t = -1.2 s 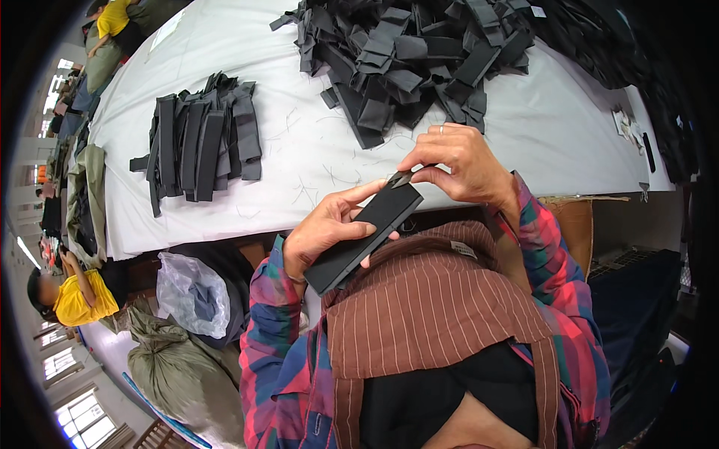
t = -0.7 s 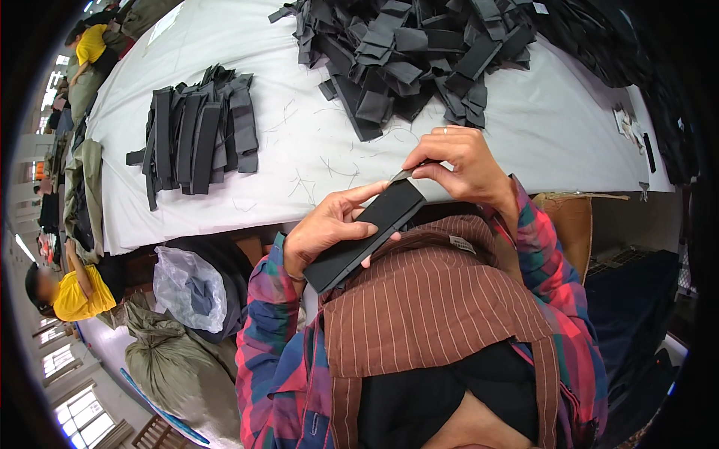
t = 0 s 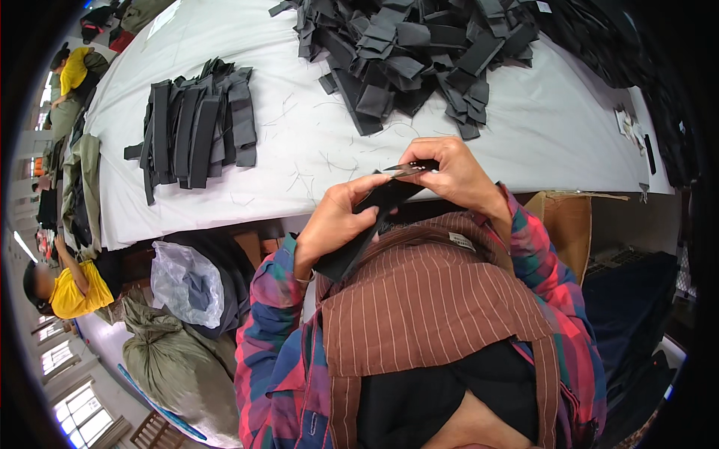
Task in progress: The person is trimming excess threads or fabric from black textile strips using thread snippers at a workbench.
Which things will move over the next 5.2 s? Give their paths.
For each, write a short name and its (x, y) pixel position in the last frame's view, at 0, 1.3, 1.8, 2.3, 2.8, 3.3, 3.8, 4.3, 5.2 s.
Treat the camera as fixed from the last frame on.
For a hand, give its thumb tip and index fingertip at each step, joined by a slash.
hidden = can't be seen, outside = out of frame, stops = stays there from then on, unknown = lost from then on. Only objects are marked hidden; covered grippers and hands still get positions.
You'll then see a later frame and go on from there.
black fabric strip: (366, 222) (378, 201) (369, 197) (369, 203) (363, 210) (365, 209) (366, 209) (376, 208) (377, 195)
thread snippers: (413, 167) (398, 189) (406, 190) (402, 207) (405, 194) (403, 197) (401, 197) (401, 172) (415, 185)
left hand: (378, 208)/(392, 175) (388, 207)/(381, 167) (371, 198)/(367, 163) (359, 196)/(363, 184) (362, 207)/(363, 181) (368, 210)/(370, 182) (370, 211)/(371, 182) (383, 218)/(381, 173) (367, 180)/(388, 186)
right hand: (404, 178)/(404, 168) (393, 190)/(393, 182) (399, 192)/(401, 184) (394, 212)/(395, 205) (402, 196)/(403, 191) (399, 195)/(401, 192) (397, 198)/(398, 191) (383, 183)/(386, 172) (397, 181)/(399, 179)

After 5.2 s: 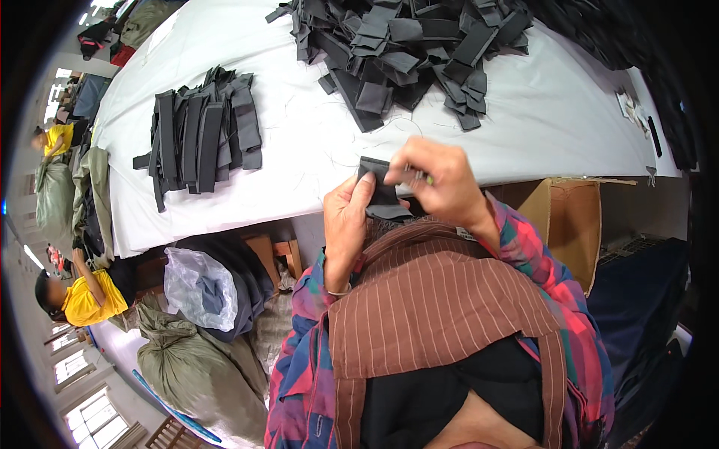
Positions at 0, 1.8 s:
black fabric strip: (380, 189) (389, 204)
left hand: (369, 174)/(390, 179) (376, 193)/(393, 204)

